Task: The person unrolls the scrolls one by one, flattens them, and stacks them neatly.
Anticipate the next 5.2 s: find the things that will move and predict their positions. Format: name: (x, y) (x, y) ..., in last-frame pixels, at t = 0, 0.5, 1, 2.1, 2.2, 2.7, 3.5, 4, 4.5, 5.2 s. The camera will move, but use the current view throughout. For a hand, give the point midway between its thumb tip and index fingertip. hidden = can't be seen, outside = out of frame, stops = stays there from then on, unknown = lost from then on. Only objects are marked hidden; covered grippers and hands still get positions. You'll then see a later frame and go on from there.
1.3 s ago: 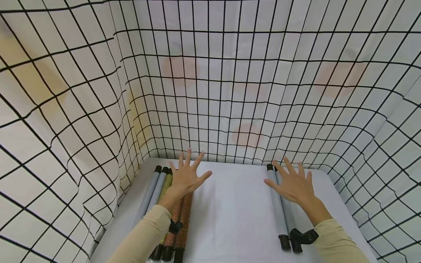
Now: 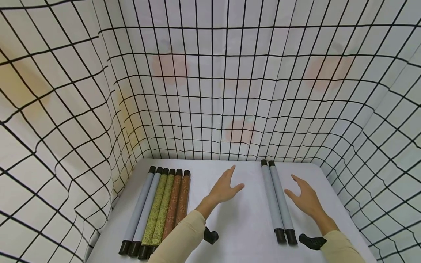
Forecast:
left hand: (242, 174) (254, 184) (268, 201) (276, 209) (276, 209) (275, 209) (275, 209) (273, 209) (267, 209) (266, 207)
right hand: (291, 182) (292, 187) (290, 199) (284, 199) (283, 199) (287, 196) (288, 199) (291, 196) (293, 199) (297, 199)

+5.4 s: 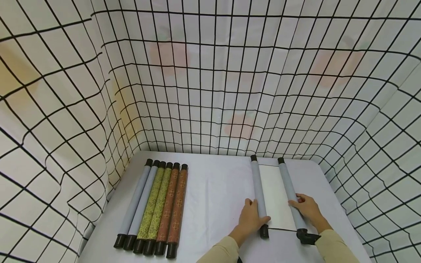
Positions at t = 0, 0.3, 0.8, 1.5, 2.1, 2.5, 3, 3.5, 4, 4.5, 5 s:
left hand: (265, 207) (263, 209) (258, 205) (256, 203) (249, 203) (248, 202) (246, 202) (243, 201) (238, 202) (233, 200) (234, 204)
right hand: (296, 197) (296, 196) (300, 196) (300, 195) (304, 195) (306, 194) (308, 197) (312, 197) (312, 198) (317, 200) (318, 202)

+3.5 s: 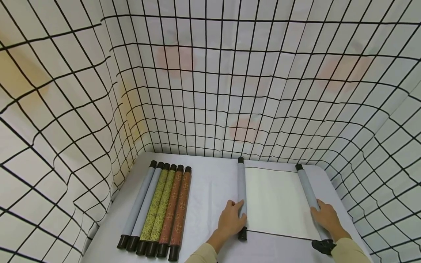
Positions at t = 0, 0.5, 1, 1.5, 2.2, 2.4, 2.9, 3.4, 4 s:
left hand: (246, 206) (241, 206) (237, 204) (237, 208) (230, 203) (229, 203) (225, 204) stops
right hand: (317, 203) (317, 205) (322, 206) (323, 208) (329, 208) (329, 208) (332, 209) (336, 210) (338, 213)

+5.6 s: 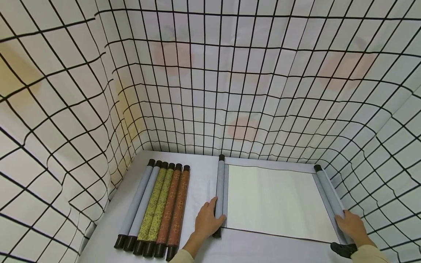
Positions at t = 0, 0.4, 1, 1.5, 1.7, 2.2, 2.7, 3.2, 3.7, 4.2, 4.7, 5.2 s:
left hand: (223, 205) (220, 200) (209, 189) (190, 186) (183, 186) (172, 190) (171, 192) (171, 195) (173, 197) (174, 198) (173, 198) (172, 194)

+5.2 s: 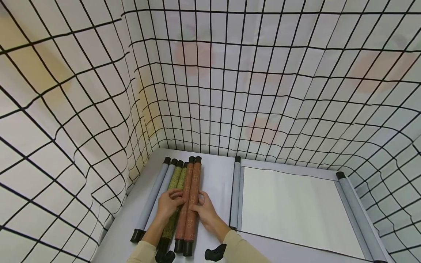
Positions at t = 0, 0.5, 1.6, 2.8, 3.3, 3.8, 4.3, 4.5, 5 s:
red-brown patterned scroll: (189, 202) (193, 197) (224, 189) (240, 190) (243, 190) stops
left hand: (187, 193) (194, 190) (224, 180) (237, 179) (238, 179) (239, 181) (237, 180) stops
right hand: (197, 198) (202, 193) (229, 184) (246, 180) (250, 182) (254, 181) (254, 182) (259, 180) (257, 179)

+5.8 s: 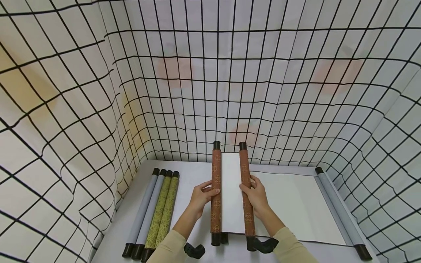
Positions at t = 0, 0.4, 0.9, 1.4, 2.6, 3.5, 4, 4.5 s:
red-brown patterned scroll: (232, 193) (233, 192) (234, 193) (234, 191) (237, 192) (240, 193) stops
right hand: (247, 179) (252, 179) (249, 181) (254, 176) (263, 178) (265, 180) (269, 179) (269, 180)

